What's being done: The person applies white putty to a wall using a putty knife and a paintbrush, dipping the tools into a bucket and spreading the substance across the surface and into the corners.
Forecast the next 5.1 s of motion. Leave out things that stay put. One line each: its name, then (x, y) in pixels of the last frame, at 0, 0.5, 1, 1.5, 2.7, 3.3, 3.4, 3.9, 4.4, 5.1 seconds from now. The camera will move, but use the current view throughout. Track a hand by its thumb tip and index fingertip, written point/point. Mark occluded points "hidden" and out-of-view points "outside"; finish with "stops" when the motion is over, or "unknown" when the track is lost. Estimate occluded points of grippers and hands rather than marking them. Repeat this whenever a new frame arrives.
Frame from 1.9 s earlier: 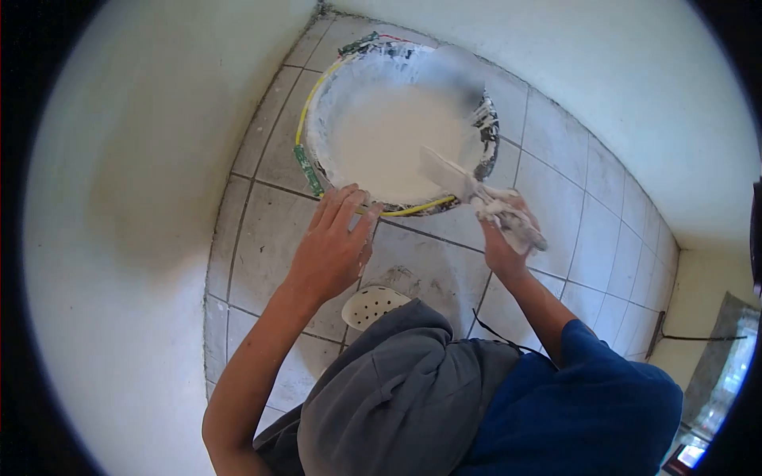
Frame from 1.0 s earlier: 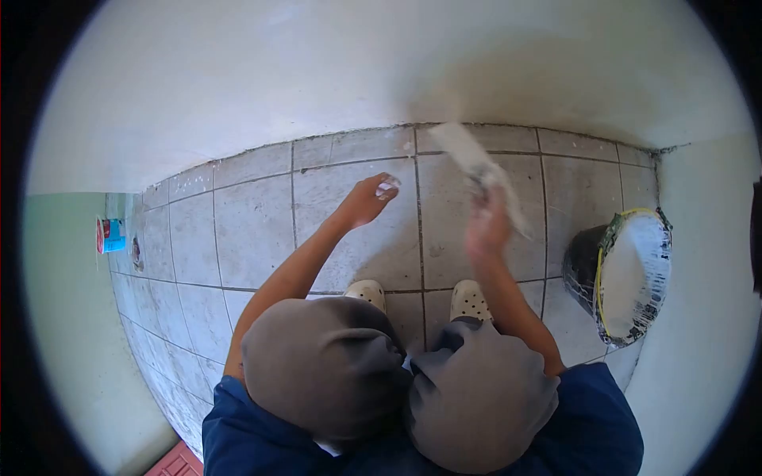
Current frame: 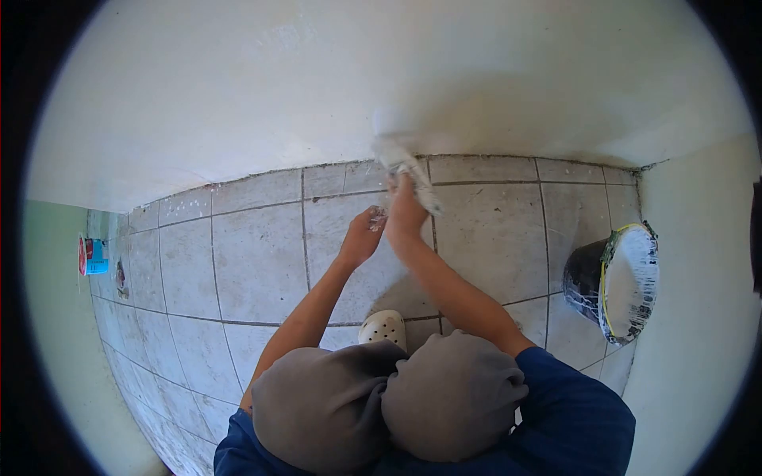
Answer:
paintbrush coated in white: (406, 169) (380, 171) (362, 163) (450, 183) (466, 163) (533, 160) (499, 174) (500, 161) (503, 153) (379, 181)
left hand: (384, 219)/(387, 214) (374, 232)/(377, 219) (372, 233)/(371, 224) (389, 221)/(388, 218) (411, 217)/(409, 215) (445, 216)/(444, 212) (440, 215)/(439, 212) (436, 216)/(436, 212) (417, 215)/(416, 211) (374, 222)/(372, 214)
right hand: (403, 170)/(404, 165) (374, 170)/(376, 165) (357, 162)/(355, 160) (451, 186)/(454, 184) (468, 165)/(470, 163) (534, 164)/(535, 159) (501, 171)/(502, 169) (497, 160)/(500, 160) (510, 156)/(510, 151) (397, 192)/(383, 189)

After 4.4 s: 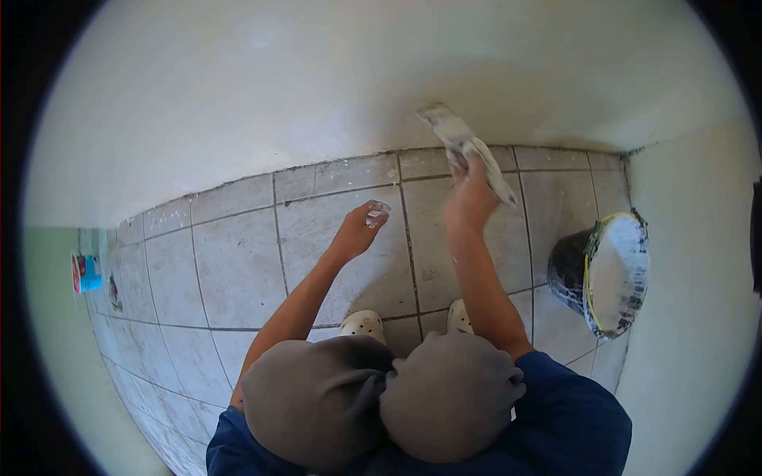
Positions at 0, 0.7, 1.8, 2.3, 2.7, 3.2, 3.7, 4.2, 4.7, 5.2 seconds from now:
paintbrush coated in white: (466, 146) (341, 183) (272, 162) (242, 166) (231, 176) (249, 188) (232, 182) (284, 179) (336, 148) (373, 118)
left hand: (384, 215)/(384, 211) (340, 225)/(338, 217) (313, 229)/(313, 223) (290, 220)/(291, 214) (282, 223)/(282, 219) (271, 225)/(266, 220) (275, 233)/(270, 227) (289, 223)/(285, 215) (300, 217)/(295, 206) (372, 260)/(371, 244)
right hand: (473, 149)/(475, 143) (359, 193)/(346, 191) (284, 173)/(270, 169) (257, 181)/(236, 177) (244, 191)/(227, 190) (259, 194)/(248, 193) (243, 198)/(234, 195) (295, 192)/(282, 190) (344, 161)/(331, 157) (386, 139)/(368, 134)

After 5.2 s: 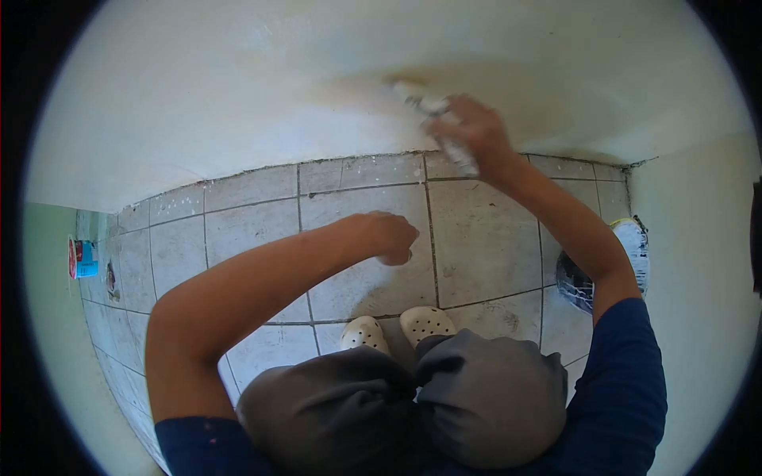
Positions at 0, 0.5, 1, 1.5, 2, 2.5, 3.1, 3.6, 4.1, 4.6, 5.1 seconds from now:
paintbrush coated in white: (435, 117) (376, 176) (371, 90) (344, 165) (199, 30) (196, 92) (238, 138) (241, 167) (102, 149) (298, 122) (440, 172)
left hand: (411, 252)/(407, 237) (380, 245)/(378, 236) (379, 240)/(376, 231) (387, 252)/(385, 243) (390, 244)/(389, 234) (373, 254)/(371, 245) (360, 257)/(358, 247) (361, 250)/(358, 240) (268, 230)/(268, 222) (352, 247)/(355, 238) (431, 242)/(431, 229)
right hand: (443, 137)/(429, 130) (392, 191)/(382, 189) (384, 104)/(362, 98) (352, 182)/(347, 181) (217, 54)/(186, 57) (209, 101)/(192, 102) (239, 144)/(239, 141) (256, 185)/(254, 185) (118, 162)/(105, 165) (307, 134)/(294, 129) (453, 188)/(438, 179)

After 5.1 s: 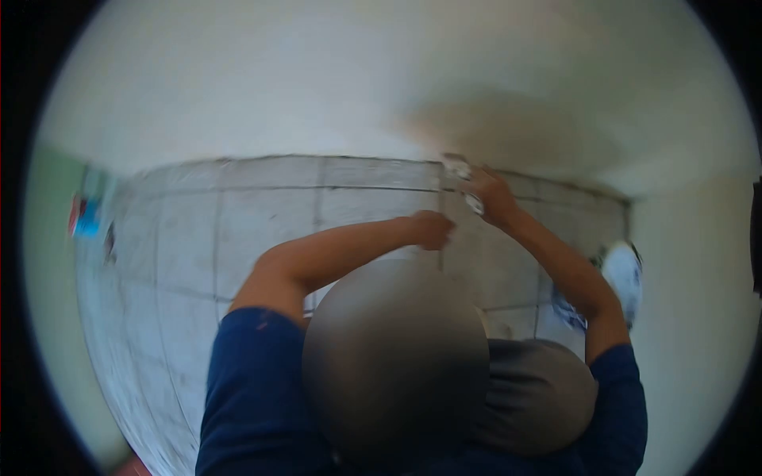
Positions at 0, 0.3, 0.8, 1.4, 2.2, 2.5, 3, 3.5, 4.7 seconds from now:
paintbrush coated in white: (463, 178) (596, 117) (436, 175) (427, 153) (423, 146) (463, 116) (470, 172) (440, 19) hidden
left hand: (443, 245)/(444, 234) (439, 242)/(438, 235) (429, 252)/(427, 245) (428, 247)/(427, 239) (418, 239)/(416, 233) (424, 248)/(422, 236) (441, 250)/(440, 236) (429, 228)/(427, 219) (344, 217)/(338, 200)
right hand: (472, 195)/(461, 185) (574, 119)/(577, 113) (441, 190)/(433, 186) (435, 173)/(426, 169) (433, 164)/(422, 157) (469, 133)/(458, 125) (474, 182)/(468, 177) (448, 61)/(439, 49) unknown

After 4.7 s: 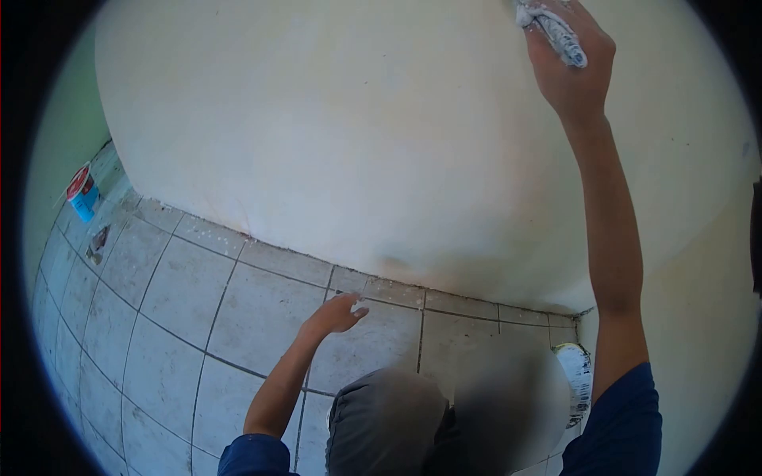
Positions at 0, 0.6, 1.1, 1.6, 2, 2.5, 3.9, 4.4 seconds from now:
paintbrush coated in white: (542, 19) (435, 6) (359, 202) (324, 188) (401, 21) (304, 150) (243, 96) outside
left hand: (365, 311)/(357, 299) (339, 302)/(330, 291) (357, 317)/(348, 308) (371, 311)/(362, 299) (330, 276)/(323, 266) (300, 193)/(288, 188) (307, 204)/(298, 198) (332, 188)/(323, 179)
right hand: (518, 31)/(515, 12) (429, 25)/outside (363, 211)/(355, 210) (319, 218)/(322, 215) (404, 36)/(385, 13) (319, 159)/(306, 151) (255, 102)/(244, 100) (373, 16)/(374, 20)

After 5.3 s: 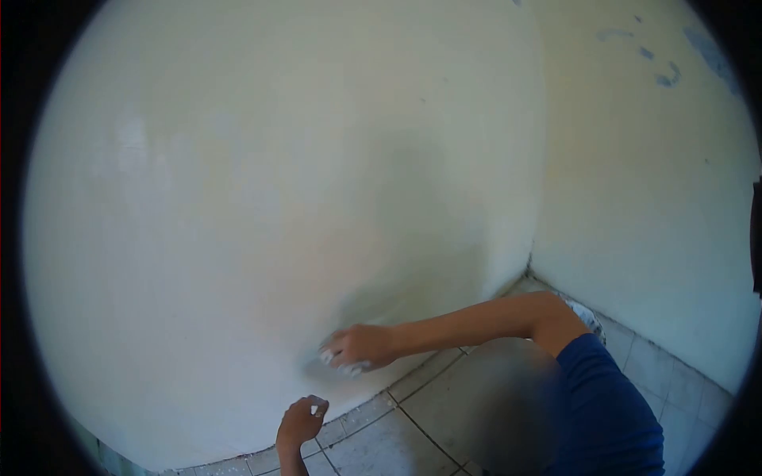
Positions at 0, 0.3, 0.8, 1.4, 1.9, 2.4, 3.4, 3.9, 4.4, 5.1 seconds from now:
paintbrush coated in white: (336, 359) (508, 291) (607, 315) (604, 322) (604, 318) (603, 322) (567, 325) (569, 337) (579, 324) (577, 325)
black putty bucket with yellow handle: (583, 321) (583, 321) (583, 321) (570, 334) (570, 332) (562, 343) stops
left hand: (326, 406)/(322, 405) (417, 394)/(408, 393) (530, 333)/(520, 343) (540, 313)/(540, 328) (547, 309)/(542, 324) (539, 323)/(541, 333) (468, 357)/(467, 360) (475, 337)/(464, 331) (463, 306)/(459, 291) (475, 291)/(462, 284)
right hand: (354, 368)/(338, 366) (508, 304)/(503, 295) (610, 316)/(611, 308) (604, 324)/(607, 319) (607, 315)/(609, 313) (606, 322)/(609, 317) (567, 331)/(566, 320) (573, 343)/(569, 335) (580, 328)/(580, 320) (580, 330)/(580, 324)

